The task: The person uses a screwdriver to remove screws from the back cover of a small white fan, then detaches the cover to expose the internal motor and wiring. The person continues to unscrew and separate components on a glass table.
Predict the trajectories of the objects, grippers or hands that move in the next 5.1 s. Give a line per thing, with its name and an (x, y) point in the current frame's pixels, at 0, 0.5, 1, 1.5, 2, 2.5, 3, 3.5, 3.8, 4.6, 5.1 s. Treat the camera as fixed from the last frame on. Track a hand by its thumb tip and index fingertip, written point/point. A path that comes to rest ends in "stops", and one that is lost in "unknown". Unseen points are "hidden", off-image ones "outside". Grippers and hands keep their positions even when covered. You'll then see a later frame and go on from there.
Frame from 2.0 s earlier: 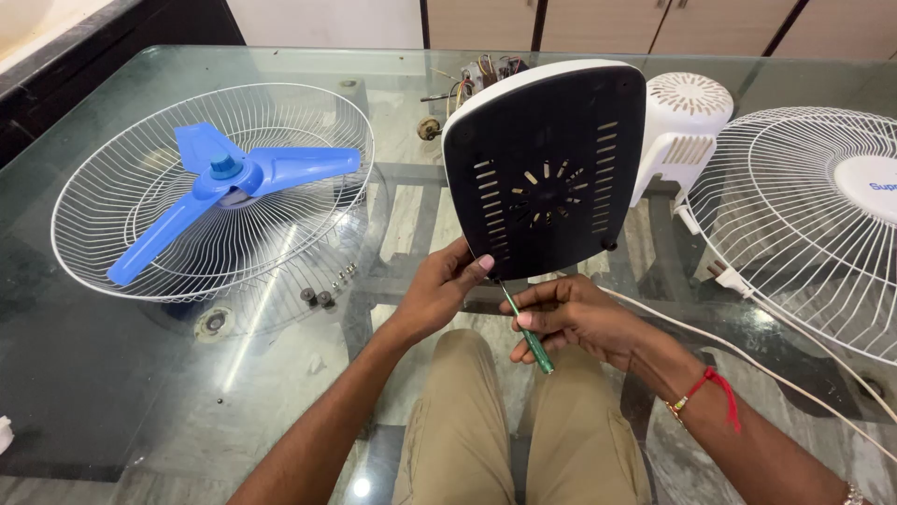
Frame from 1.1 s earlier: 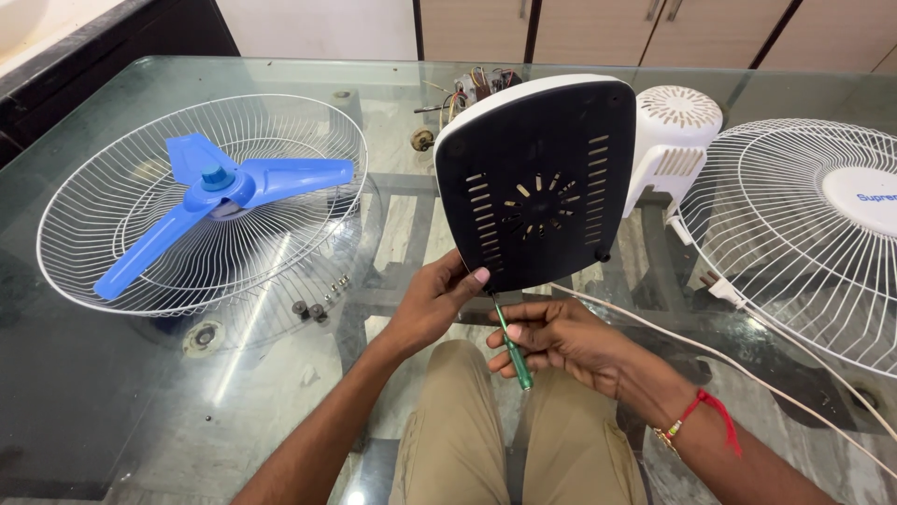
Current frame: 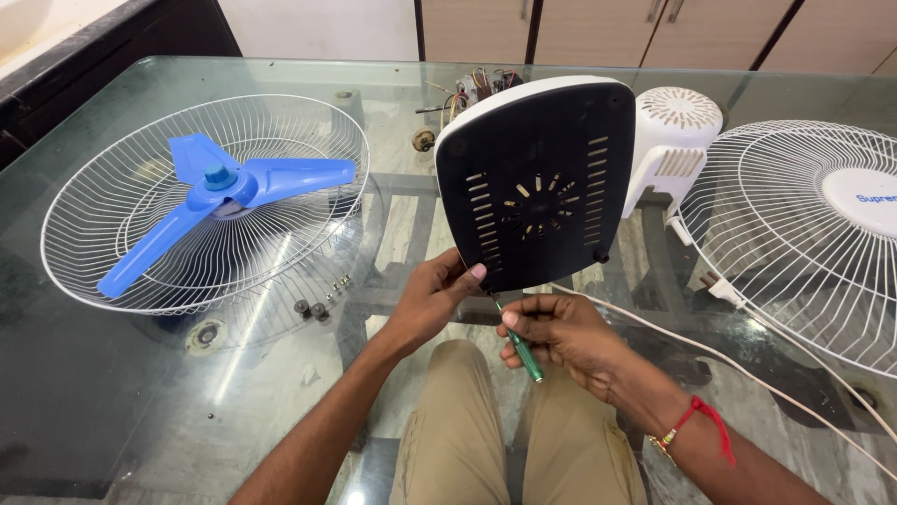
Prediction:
right hand: (509, 314)/(503, 315) (519, 334)/(511, 322) (523, 333)/(506, 330) (520, 330)/(498, 331) (521, 337)/(499, 329) (509, 331)/(503, 329) (511, 330)/(500, 331) (506, 330)/(506, 322) stops

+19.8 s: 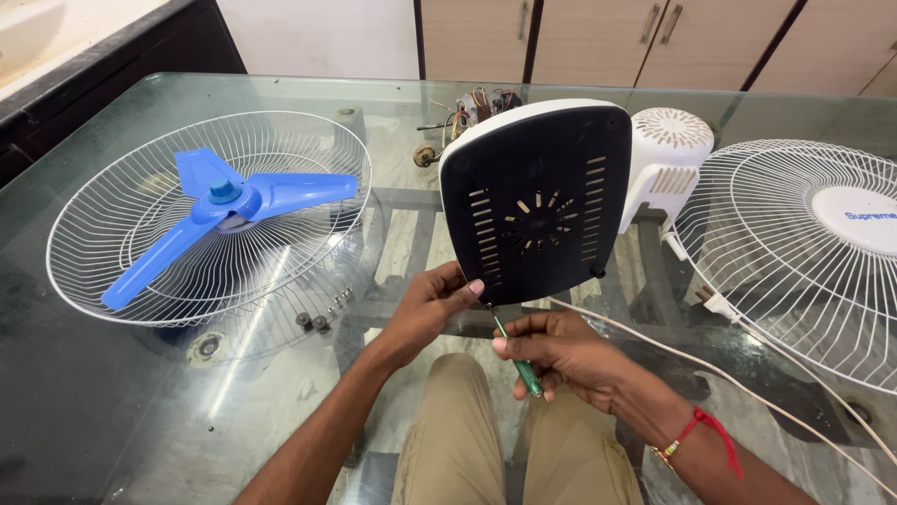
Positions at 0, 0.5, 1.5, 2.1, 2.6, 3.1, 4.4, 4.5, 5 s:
green-handled screwdriver: (516, 355) (518, 357) (538, 307) (544, 295) (544, 346) (525, 375) (518, 366) (519, 364) (511, 375)
white fan body with black base cover: (544, 202) (546, 202) (547, 204) (551, 207) (540, 185) (535, 182) (539, 184) stops
left hand: (480, 284)/(488, 276) (481, 284)/(490, 281) (483, 288)/(490, 278) (475, 266)/(468, 292) (470, 264)/(480, 275) (464, 263)/(477, 275) (469, 264)/(478, 281) stops
right hand: (500, 343)/(504, 342) (509, 342)/(505, 334) (537, 328)/(521, 284) (535, 304)/(540, 288) (518, 353)/(534, 326) (506, 399)/(523, 377) (513, 382)/(516, 406) (518, 379)/(525, 401) (497, 378)/(512, 413)

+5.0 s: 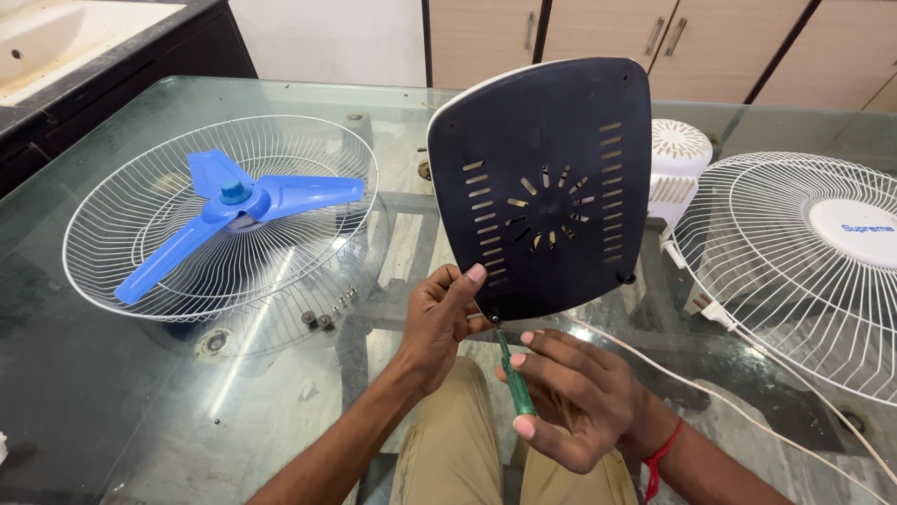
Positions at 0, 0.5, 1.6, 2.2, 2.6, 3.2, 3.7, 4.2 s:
green-handled screwdriver: (513, 375) (517, 372) (513, 374) (515, 373) (511, 377) (547, 350) (541, 351) (544, 358)
right hand: (499, 378)/(514, 410) (508, 389)/(519, 410) (503, 411)/(498, 413) (506, 401)/(493, 412) (490, 396)/(483, 417) (531, 341)/(531, 306) (492, 338)/(505, 302) (492, 336)/(505, 313)

